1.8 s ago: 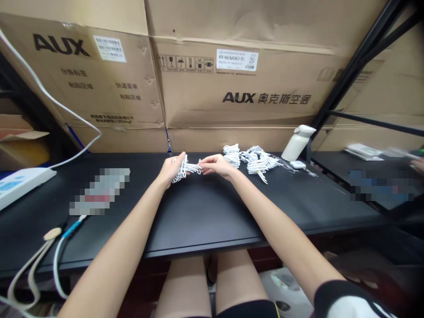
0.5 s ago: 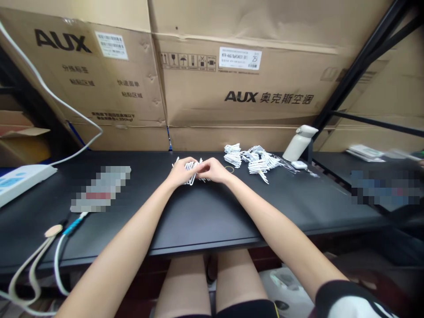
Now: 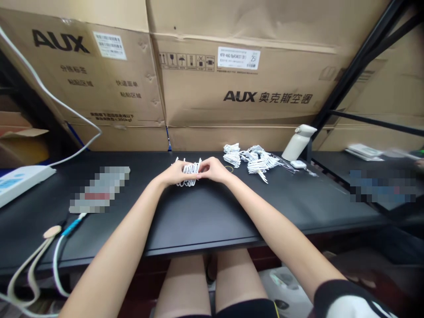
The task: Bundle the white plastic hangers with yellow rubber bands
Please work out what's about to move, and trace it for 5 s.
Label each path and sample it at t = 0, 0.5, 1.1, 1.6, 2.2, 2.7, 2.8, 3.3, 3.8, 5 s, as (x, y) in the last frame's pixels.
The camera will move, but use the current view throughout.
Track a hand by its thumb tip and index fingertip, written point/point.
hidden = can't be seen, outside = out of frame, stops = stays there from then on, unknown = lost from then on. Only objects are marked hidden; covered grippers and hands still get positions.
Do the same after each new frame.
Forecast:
right hand: (197, 178)/(198, 176) (197, 173)/(194, 168) (196, 178)/(193, 171) (197, 178)/(194, 171) (196, 177)/(193, 166) (189, 176)/(188, 170) (191, 176)/(189, 171) (190, 178)/(189, 169) (191, 176)/(194, 168) (199, 172)/(198, 164)

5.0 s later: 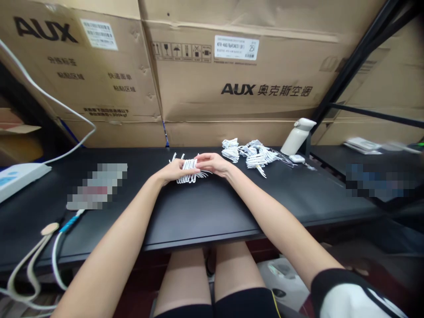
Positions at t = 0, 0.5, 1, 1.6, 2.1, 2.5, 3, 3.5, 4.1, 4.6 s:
bunch of white plastic hangers: (189, 170) (189, 170) (189, 170) (180, 157) (182, 158) (182, 160) (186, 166) (175, 156) (181, 161) (184, 162)
single white plastic hanger: hidden hidden hidden hidden hidden hidden hidden (199, 160) (204, 152) (200, 148)
right hand: (197, 168)/(196, 160) (196, 167)/(196, 160) (195, 166)/(196, 161) (183, 165)/(191, 160) (183, 169)/(191, 172) (183, 168)/(193, 174) (194, 155)/(193, 162) (209, 149)/(204, 149) (212, 156)/(208, 157) (208, 151)/(206, 153)

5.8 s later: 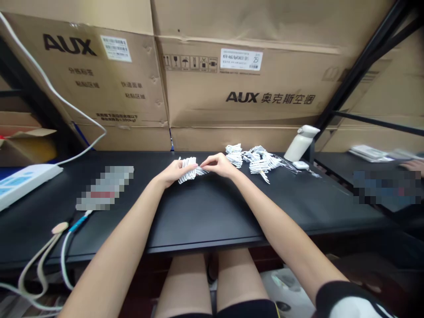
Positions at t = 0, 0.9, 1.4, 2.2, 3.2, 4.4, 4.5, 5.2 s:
bunch of white plastic hangers: hidden (181, 160) (188, 168) (188, 168) (188, 168) (187, 166) (184, 165) (180, 162)
single white plastic hanger: hidden (204, 165) (203, 155) (197, 163) (198, 162) hidden hidden hidden
right hand: (202, 168)/(200, 168) (211, 168)/(208, 169) (209, 158)/(210, 156) (204, 166)/(204, 162) (204, 165)/(205, 162) (201, 166)/(201, 163) (200, 162)/(201, 161) (199, 164)/(200, 165)

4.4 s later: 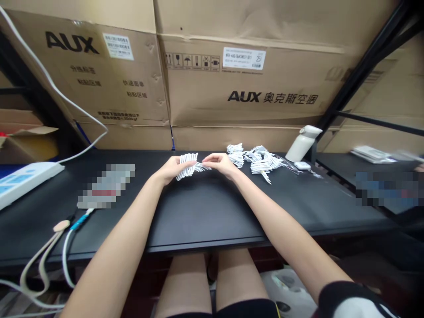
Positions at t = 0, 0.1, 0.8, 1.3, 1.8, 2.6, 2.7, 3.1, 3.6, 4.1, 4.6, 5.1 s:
single white plastic hanger: hidden hidden hidden (198, 179) (205, 156) (201, 166) (201, 165) (201, 164) hidden hidden hidden hidden
left hand: (197, 163)/(195, 166) (193, 159)/(192, 162) (183, 155)/(184, 157) (197, 163)/(198, 167) (197, 163)/(197, 166) (199, 165)/(198, 170) (199, 165)/(198, 169) (199, 165)/(199, 169) (200, 167)/(198, 170) (200, 168)/(197, 170) (202, 165)/(200, 163) (203, 169)/(197, 170)
right hand: (202, 165)/(203, 163) (202, 161)/(202, 160) (200, 163)/(202, 165) (203, 174)/(201, 173) (210, 158)/(209, 159) (209, 169)/(206, 169) (209, 170)/(206, 169) (207, 168)/(205, 166) (198, 169)/(201, 168) (194, 174)/(198, 171) (204, 156)/(204, 161) (203, 168)/(200, 173)

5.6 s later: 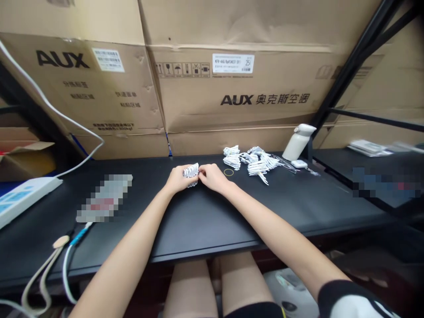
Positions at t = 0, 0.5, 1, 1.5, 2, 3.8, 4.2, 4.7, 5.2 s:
bunch of white plastic hangers: (191, 174) (189, 172) (195, 175) (192, 176) (201, 182) hidden (199, 182) (205, 190) (203, 184)
yellow rubber band: (229, 172) (228, 172) (227, 171) (221, 166) (213, 177) (204, 181) (216, 173) (213, 183) (216, 168)
left hand: (199, 176)/(198, 171) (197, 165)/(197, 165) (203, 167)/(205, 167) (198, 167)/(199, 168) (210, 173)/(212, 173) unknown
right hand: (202, 175)/(198, 179) (222, 167)/(222, 167) (225, 168)/(227, 171) (222, 163)/(226, 162) (209, 180)/(207, 177) (207, 184)/(206, 185) (221, 162)/(222, 164) (217, 169)/(223, 175) (224, 161)/(217, 156)

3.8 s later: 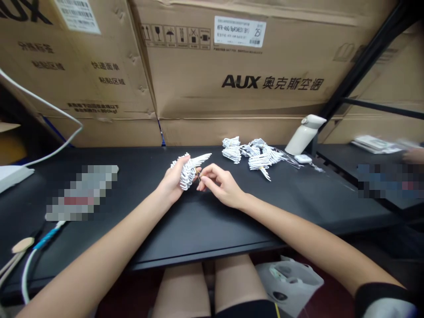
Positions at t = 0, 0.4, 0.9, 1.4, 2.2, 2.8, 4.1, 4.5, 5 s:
bunch of white plastic hangers: hidden (194, 176) (200, 186) (198, 180) (209, 188) (212, 187) (206, 173) stops
yellow rubber band: (199, 177) (213, 168) (209, 179) (213, 162) hidden hidden hidden hidden hidden
right hand: (202, 180)/(201, 181) (219, 155)/(221, 156) (214, 163)/(222, 169) (224, 153)/(215, 147) (197, 192)/(196, 181) (207, 191)/(206, 184) (215, 177)/(215, 178) (216, 176)/(218, 178) (206, 178)/(205, 177)

